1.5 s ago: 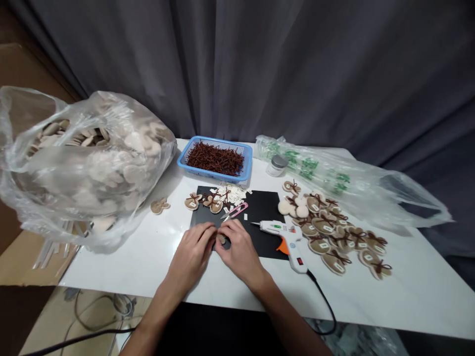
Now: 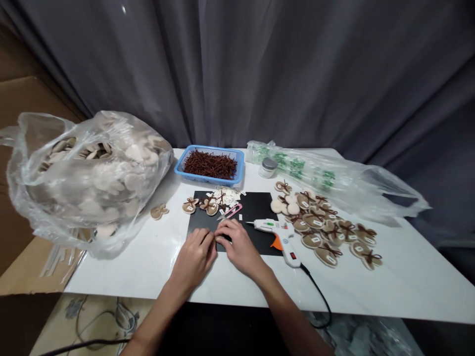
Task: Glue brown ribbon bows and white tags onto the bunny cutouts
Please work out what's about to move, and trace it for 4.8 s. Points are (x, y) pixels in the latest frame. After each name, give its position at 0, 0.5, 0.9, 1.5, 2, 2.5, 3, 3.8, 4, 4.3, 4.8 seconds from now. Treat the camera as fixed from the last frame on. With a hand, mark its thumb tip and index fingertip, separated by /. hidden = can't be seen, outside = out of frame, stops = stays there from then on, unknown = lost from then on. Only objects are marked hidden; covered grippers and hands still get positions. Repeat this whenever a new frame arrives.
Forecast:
thin pale thread: hidden hidden hidden hidden hidden hidden hidden hidden (262, 163) (282, 152) (298, 203)
right hand: (218, 235)/(211, 240) (220, 237)/(211, 239) (218, 241)/(208, 239) (276, 253)/(287, 241) (269, 243)/(291, 231) (273, 207)/(279, 194) (243, 178)/(246, 173) (246, 168)/(252, 172) (256, 154)/(265, 157) (298, 137)/(313, 139) (323, 227)/(332, 224)

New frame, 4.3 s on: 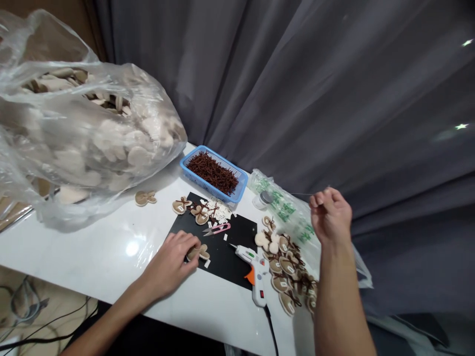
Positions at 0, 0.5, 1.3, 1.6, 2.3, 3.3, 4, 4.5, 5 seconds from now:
brown bunny cutout: (199, 252) (201, 250) (206, 250) (247, 273) (255, 282) (250, 271) (253, 255) (256, 265) (255, 254)
thin pale thread: (295, 194) (294, 246) (256, 254) (254, 245) (262, 234) (260, 233) stops
left hand: (196, 253)/(195, 259) (200, 250)/(197, 257) (204, 251)/(204, 254) (244, 274)/(246, 278) (253, 280)/(254, 286) (253, 272)/(251, 277) (255, 258)/(253, 257) (257, 265)/(257, 265) (259, 256)/(251, 253)
right hand: (320, 189)/(325, 195) (315, 279)/(318, 277) (260, 304)/(245, 304) (247, 301)/(238, 313) (261, 267)/(259, 281) (259, 281)/(248, 285) (258, 259)/(251, 268) (263, 252)/(256, 264) (255, 259)/(247, 272)

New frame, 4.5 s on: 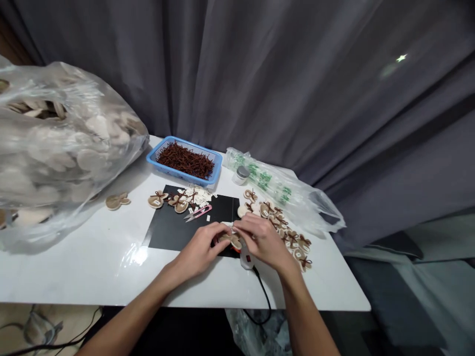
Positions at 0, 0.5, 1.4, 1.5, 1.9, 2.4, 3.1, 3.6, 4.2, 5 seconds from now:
brown bunny cutout: (231, 239) (228, 230) (230, 239) (230, 241) (228, 239) (226, 240) (218, 238) (215, 242) stops
white hot glue gun: (245, 252) (245, 252) (245, 252) (245, 252) (245, 252) (245, 252) (243, 235) (242, 235) (246, 235) (241, 241)
left hand: (231, 239)/(233, 240) (229, 231)/(225, 230) (232, 240)/(231, 241) (233, 240)/(231, 242) (231, 239)/(230, 239) (230, 241)/(228, 241) (219, 238)/(218, 238) (214, 240)/(215, 241) (209, 237)/(215, 237) (206, 240)/(213, 236)
right hand: (234, 226)/(232, 239) (228, 235)/(225, 248) (232, 229)/(235, 242) (231, 230)/(234, 243) (234, 224)/(231, 230) (231, 238)/(228, 240) (236, 244)/(238, 235) (238, 241)/(246, 227) (245, 253)/(254, 228) (235, 260)/(246, 236)

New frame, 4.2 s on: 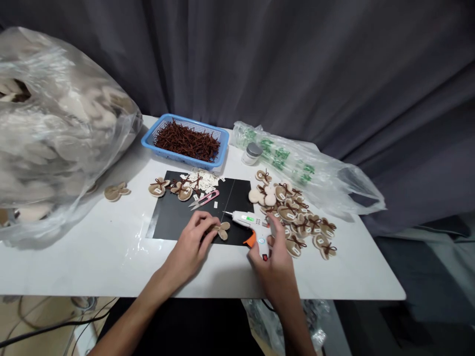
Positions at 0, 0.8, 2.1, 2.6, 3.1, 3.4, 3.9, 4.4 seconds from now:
white hot glue gun: (257, 227) (251, 235) stops
right hand: (255, 241)/(265, 214) (244, 249)/(256, 222) (243, 247)/(254, 225) (243, 247)/(256, 224) (244, 245)/(256, 225) (243, 246)/(257, 224) (246, 246)/(259, 224) (247, 244)/(257, 225)

